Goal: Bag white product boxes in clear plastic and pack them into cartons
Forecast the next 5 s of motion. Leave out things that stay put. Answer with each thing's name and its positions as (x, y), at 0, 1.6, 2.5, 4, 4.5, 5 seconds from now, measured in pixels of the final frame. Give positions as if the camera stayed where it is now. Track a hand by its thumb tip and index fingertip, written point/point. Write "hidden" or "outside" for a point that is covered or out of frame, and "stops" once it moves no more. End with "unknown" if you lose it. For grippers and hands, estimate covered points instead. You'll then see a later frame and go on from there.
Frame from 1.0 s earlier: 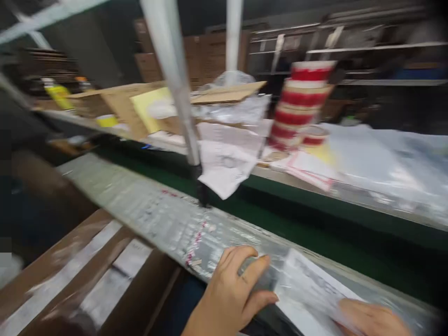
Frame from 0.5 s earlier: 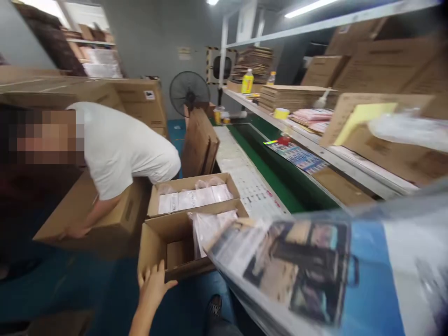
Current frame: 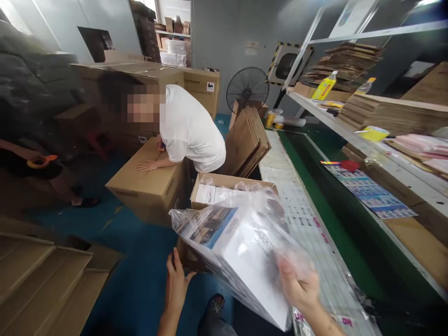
white product box in clear bag: (242, 257) (218, 232) hidden hidden hidden hidden
left hand: (192, 264)/(177, 246) (221, 223)/(209, 226) unknown
right hand: (280, 257)/(286, 280) outside outside unknown

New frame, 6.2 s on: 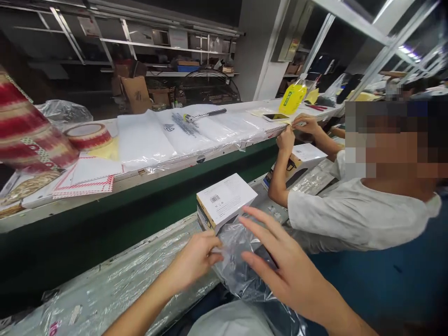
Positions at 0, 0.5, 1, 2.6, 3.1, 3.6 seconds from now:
white product box: (225, 203) (225, 203) (225, 203) (228, 229) (214, 251) (194, 284)
clear plastic bag: (242, 266) (236, 271) (223, 261) (247, 225) (222, 253) (181, 298)
left hand: (219, 254)/(220, 257) (224, 258)/(199, 263) (185, 228)/(198, 226) unknown
right hand: (244, 246)/(234, 222) (231, 244)/(229, 246) (257, 238)/(253, 246) (249, 125)/(244, 123) unknown

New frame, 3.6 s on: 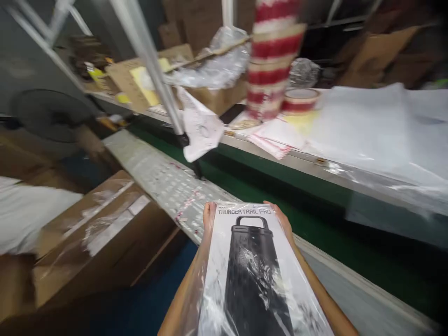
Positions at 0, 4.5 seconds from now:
white product box: (249, 271) outside
clear plastic bag: (249, 280) outside
right hand: (265, 200)/(253, 201) outside

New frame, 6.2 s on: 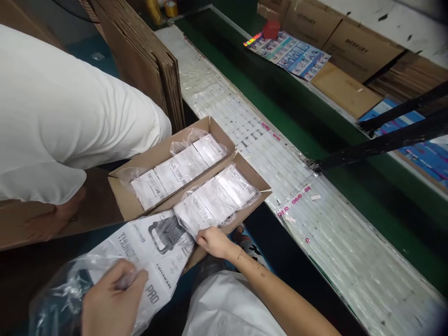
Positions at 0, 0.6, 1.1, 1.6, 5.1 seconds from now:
white product box: (137, 266) (155, 254) (169, 243) (164, 237) hidden
clear plastic bag: (112, 280) (141, 274) (165, 255) (162, 248) hidden
left hand: (147, 265)/(138, 282) (170, 259)/(167, 265) (177, 244)/(183, 241) (163, 240)/(166, 235) unknown
right hand: (197, 239)/(200, 246) (170, 217)/(172, 226) (172, 201)/(179, 213) (169, 269)/(160, 255) unknown

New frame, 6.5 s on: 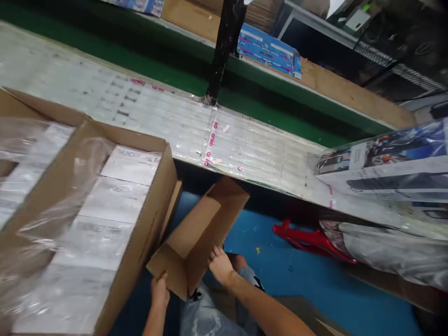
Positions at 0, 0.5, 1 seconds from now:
white product box in clear bag: (392, 170) (392, 170) (424, 150)

